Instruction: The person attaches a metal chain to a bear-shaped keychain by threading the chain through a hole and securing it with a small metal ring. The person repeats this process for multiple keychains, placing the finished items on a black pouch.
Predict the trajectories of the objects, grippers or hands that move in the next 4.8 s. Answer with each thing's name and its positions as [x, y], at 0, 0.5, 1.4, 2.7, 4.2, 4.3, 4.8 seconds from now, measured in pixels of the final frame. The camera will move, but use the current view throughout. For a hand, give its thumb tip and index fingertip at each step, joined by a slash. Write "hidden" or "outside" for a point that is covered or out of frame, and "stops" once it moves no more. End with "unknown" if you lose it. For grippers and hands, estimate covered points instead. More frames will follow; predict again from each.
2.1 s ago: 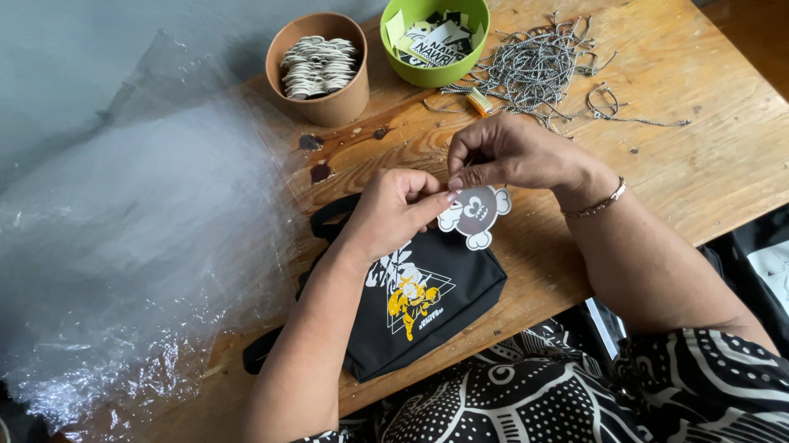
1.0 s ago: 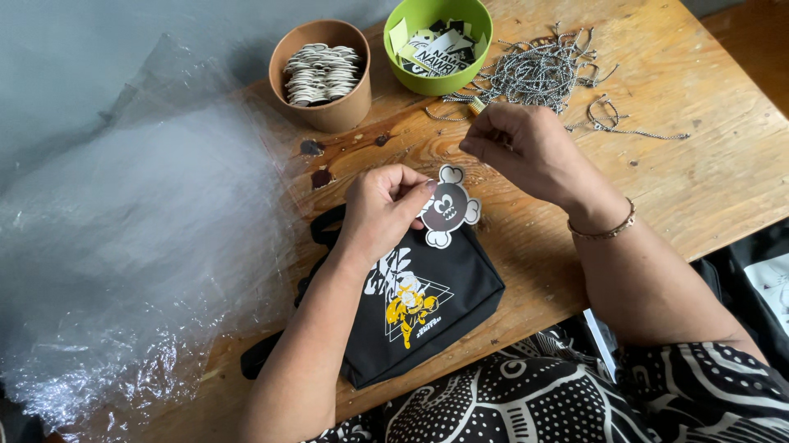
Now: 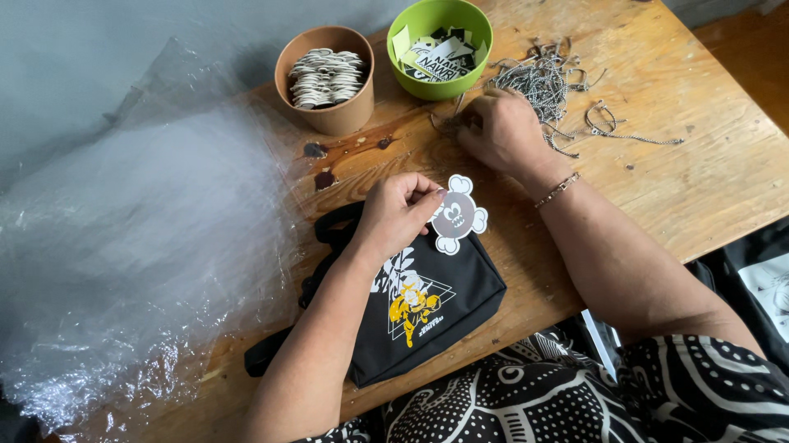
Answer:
bear-shaped skull tag: [454, 215] [454, 210] [441, 203] [434, 186] [445, 194] [439, 185] [439, 181]
thin braided chain cord: hidden [480, 132] [438, 168] [430, 162] [462, 141] [466, 139] [463, 123]
left hand: [441, 197]/[445, 196] [441, 191]/[443, 191] [432, 175]/[437, 174] [430, 170]/[428, 164] [435, 168]/[435, 167] [423, 165]/[427, 160] [421, 163]/[422, 150]
right hand: [463, 132]/[470, 120] [473, 125]/[471, 124] [440, 177]/[444, 171] [433, 163]/[440, 151] [483, 120]/[464, 113] [484, 120]/[468, 104] [456, 159]/[433, 142]

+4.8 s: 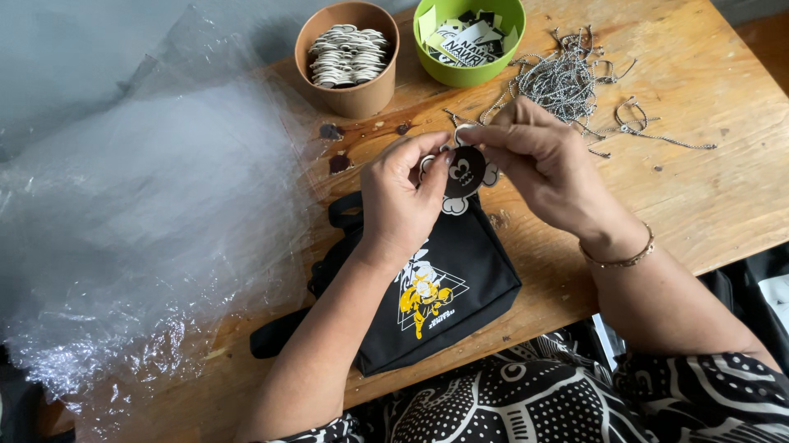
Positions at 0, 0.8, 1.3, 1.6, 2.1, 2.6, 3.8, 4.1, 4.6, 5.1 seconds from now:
bear-shaped skull tag: [462, 171] [452, 177] [458, 173] [462, 159] [466, 157] [467, 156] [469, 181] [469, 187] [464, 191] [450, 202]
thin braided chain cord: [493, 111] hidden hidden [462, 155] [466, 154] [466, 151] [467, 157] [468, 158] [458, 161] [423, 152]
left hand: [445, 151]/[447, 138] [455, 167]/[458, 124] [455, 164]/[462, 138] [460, 164]/[461, 144] [463, 166]/[464, 149] [460, 163]/[461, 141] [458, 159]/[469, 144] [461, 162]/[463, 134] [451, 161]/[447, 128] [405, 143]/[393, 118]
right hand: [483, 148]/[460, 129] [461, 160]/[471, 158] [465, 158]/[474, 153] [470, 154]/[479, 158] [470, 152]/[483, 160] [473, 153]/[486, 163] [464, 163]/[474, 164] [464, 171]/[475, 166] [457, 170]/[467, 163] [446, 192]/[443, 177]

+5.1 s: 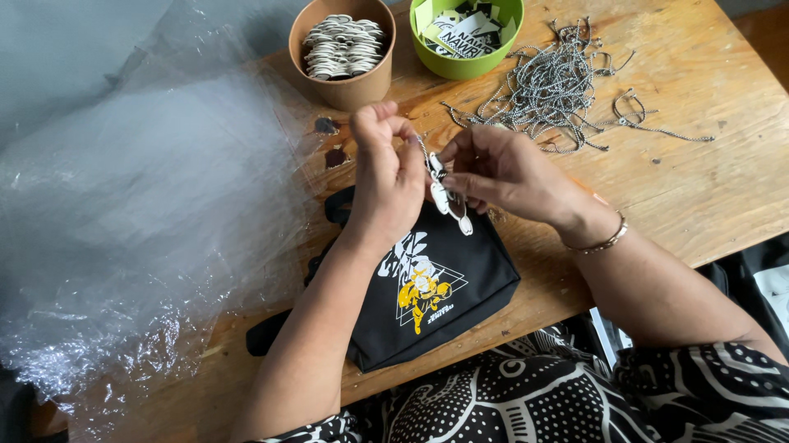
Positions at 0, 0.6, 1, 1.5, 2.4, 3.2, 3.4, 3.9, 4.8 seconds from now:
bear-shaped skull tag: [449, 197] [433, 231] [433, 244] [453, 250] [451, 251] [451, 232] [456, 232] [462, 235] [473, 233]
thin braided chain cord: [422, 146] [407, 138] [456, 208] [455, 179] [431, 174] [451, 194] [457, 192] [453, 187] [451, 161]
left hand: [403, 137]/[390, 111] [389, 139]/[388, 109] [395, 142]/[383, 120] [422, 160]/[420, 134] [441, 180]/[434, 156] [453, 202]/[454, 204] [459, 200]/[449, 206] [466, 200]/[453, 212] [426, 168]/[453, 154]
right hand: [445, 186]/[442, 171] [446, 207]/[445, 198] [467, 213]/[472, 223] [462, 181]/[464, 174] [445, 235]/[433, 215] [465, 194]/[463, 201] [461, 185]/[465, 194] [460, 190]/[458, 178] [454, 172]/[449, 185]

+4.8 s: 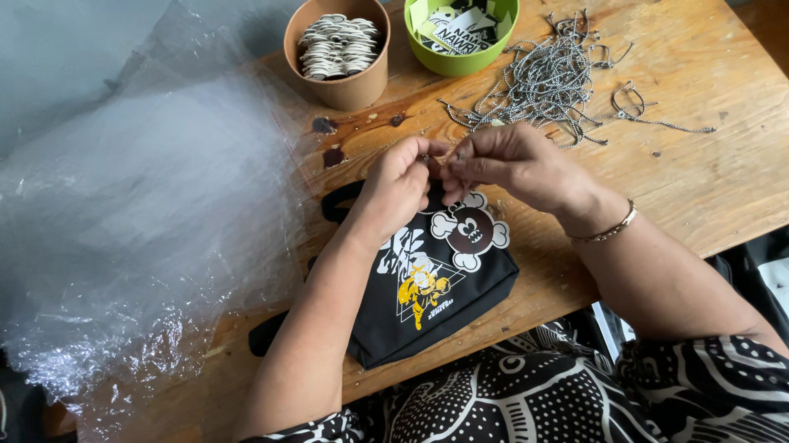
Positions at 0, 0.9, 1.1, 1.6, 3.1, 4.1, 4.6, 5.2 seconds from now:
bear-shaped skull tag: [470, 230] [479, 223] [482, 227] [498, 239] [492, 252] hidden hidden hidden
thin braided chain cord: [446, 158] [470, 160] [436, 191] [451, 231] hidden [445, 160] [442, 165] hidden
black printed pouch: [417, 279] [417, 279] [417, 279] [417, 279] [413, 278] [411, 244] [411, 247] [409, 253]
left hand: [421, 165]/[449, 151] [449, 142]/[456, 149] [428, 166]/[423, 158] [443, 188]/[451, 169] [440, 184]/[426, 189] [434, 158]/[428, 154] [419, 145]/[422, 156] [422, 169]/[429, 142]
right hand: [448, 169]/[444, 182] [442, 161]/[450, 166] [443, 192]/[445, 197] [458, 233]/[470, 226] [451, 233]/[452, 229] [452, 166]/[452, 157] [449, 170]/[453, 164] [447, 177]/[451, 171]

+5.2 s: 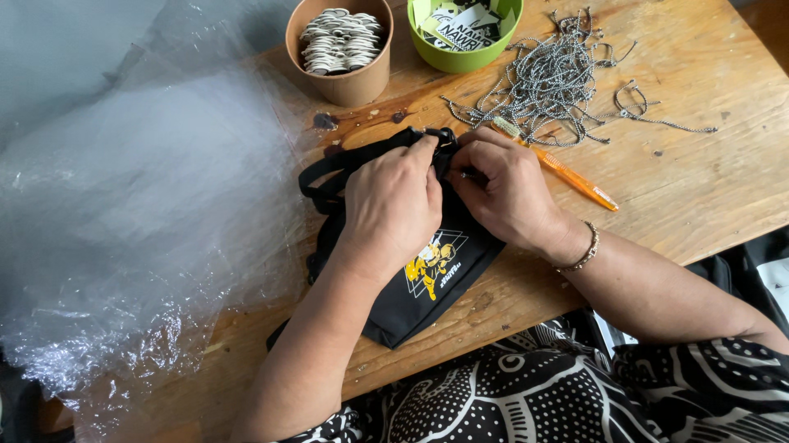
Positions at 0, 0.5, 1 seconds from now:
left hand: [426, 166]/[433, 139] [419, 161]/[423, 152] [418, 161]/[415, 164]
right hand: [450, 174]/[454, 168] [450, 182]/[448, 178] [441, 190]/[439, 185]

